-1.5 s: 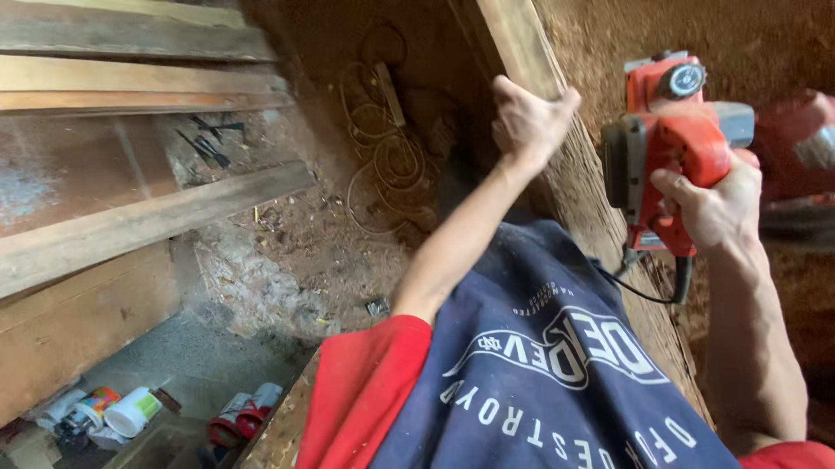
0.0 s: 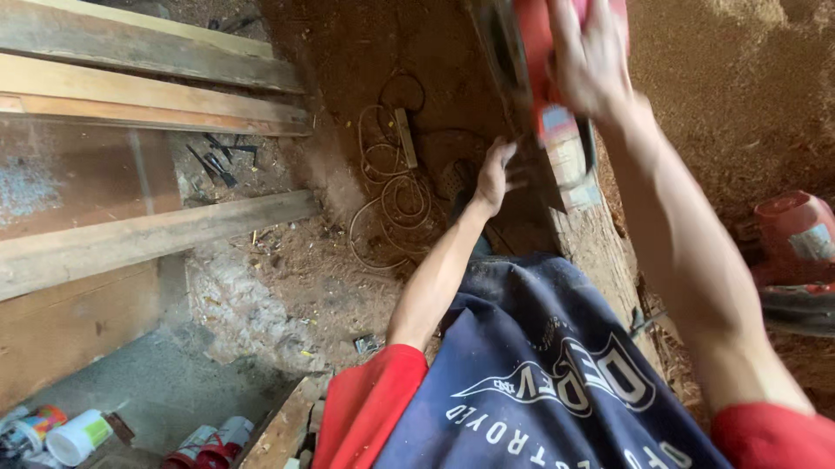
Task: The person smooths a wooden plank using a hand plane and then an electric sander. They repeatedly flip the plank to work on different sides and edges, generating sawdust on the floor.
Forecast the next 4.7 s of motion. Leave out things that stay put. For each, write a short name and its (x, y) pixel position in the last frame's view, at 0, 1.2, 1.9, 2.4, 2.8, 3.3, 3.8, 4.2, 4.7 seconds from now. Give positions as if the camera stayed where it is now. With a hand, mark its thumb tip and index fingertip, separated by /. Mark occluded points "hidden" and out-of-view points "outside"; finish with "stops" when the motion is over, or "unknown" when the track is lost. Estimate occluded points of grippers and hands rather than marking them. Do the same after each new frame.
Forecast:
red electric planer: hidden outside outside outside outside outside (594, 171) (593, 191) outside
long wooden plank: (564, 156) (522, 86) outside outside outside (508, 59) (524, 31) (529, 40) (517, 108)
left hand: (500, 143)/(524, 141) (562, 155)/(520, 143) outside outside outside (528, 134)/(505, 100) (515, 206)/(527, 153) (524, 213)/(531, 155) (537, 181)/(513, 104)

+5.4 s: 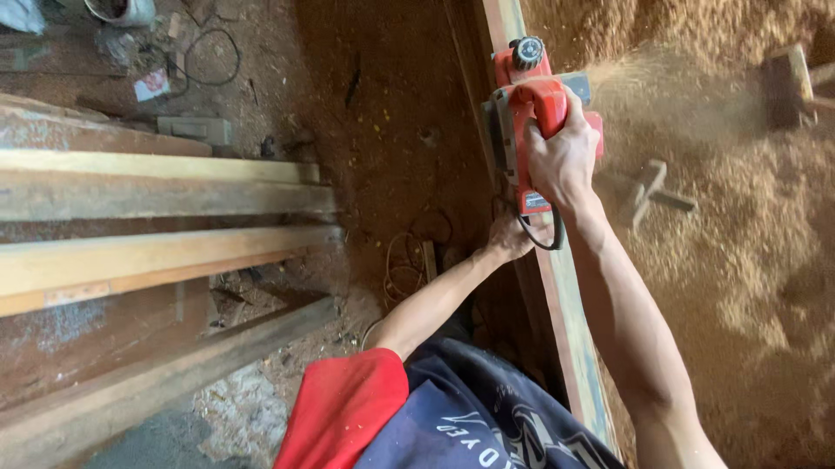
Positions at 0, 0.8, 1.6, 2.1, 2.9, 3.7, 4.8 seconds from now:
red electric planer: (538, 124) outside (521, 48) (606, 372) (641, 422) (641, 389) (641, 379)
long wooden plank: (551, 254) (515, 87) (536, 197) (543, 254) (573, 294) (541, 311) outside
left hand: (555, 230)/(548, 204) (551, 233)/(521, 235) (538, 244)/(511, 239) (503, 316)/(505, 301) (537, 350)/(576, 361) (504, 362)/(527, 366) outside
right hand: (531, 123)/(557, 85) outside (523, 26)/outside (644, 364)/(619, 359) (642, 398)/(640, 391) (641, 372)/(644, 366) (641, 363)/(644, 357)

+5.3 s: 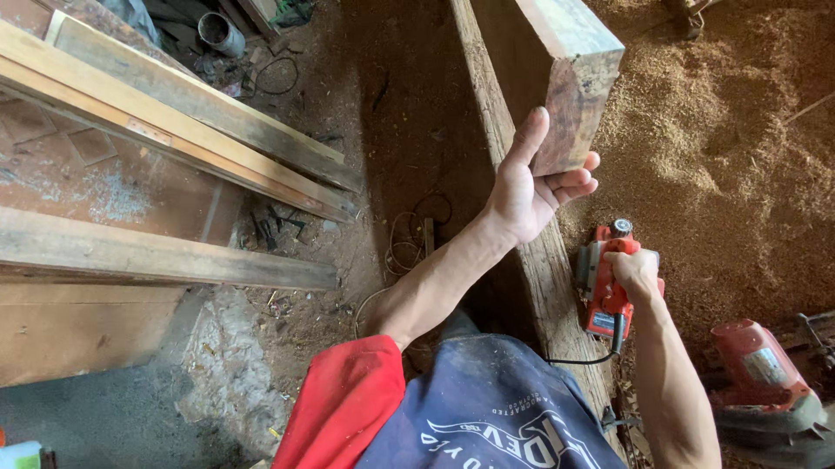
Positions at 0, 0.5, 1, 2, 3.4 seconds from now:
red electric planer: (613, 279) (615, 274) (625, 268) (610, 287) (543, 172)
long wooden plank: (555, 52) (535, 62) (539, 124) (547, 218) (551, 247)
left hand: (530, 118)/(581, 134) (508, 131)/(561, 145) (494, 162)/(558, 191) (530, 200)/(515, 198) (524, 257)/(525, 251)
right hand: (606, 256)/(610, 257) (608, 252)/(612, 252) (615, 248)/(615, 241) (599, 320)/(606, 307) (532, 160)/(533, 158)

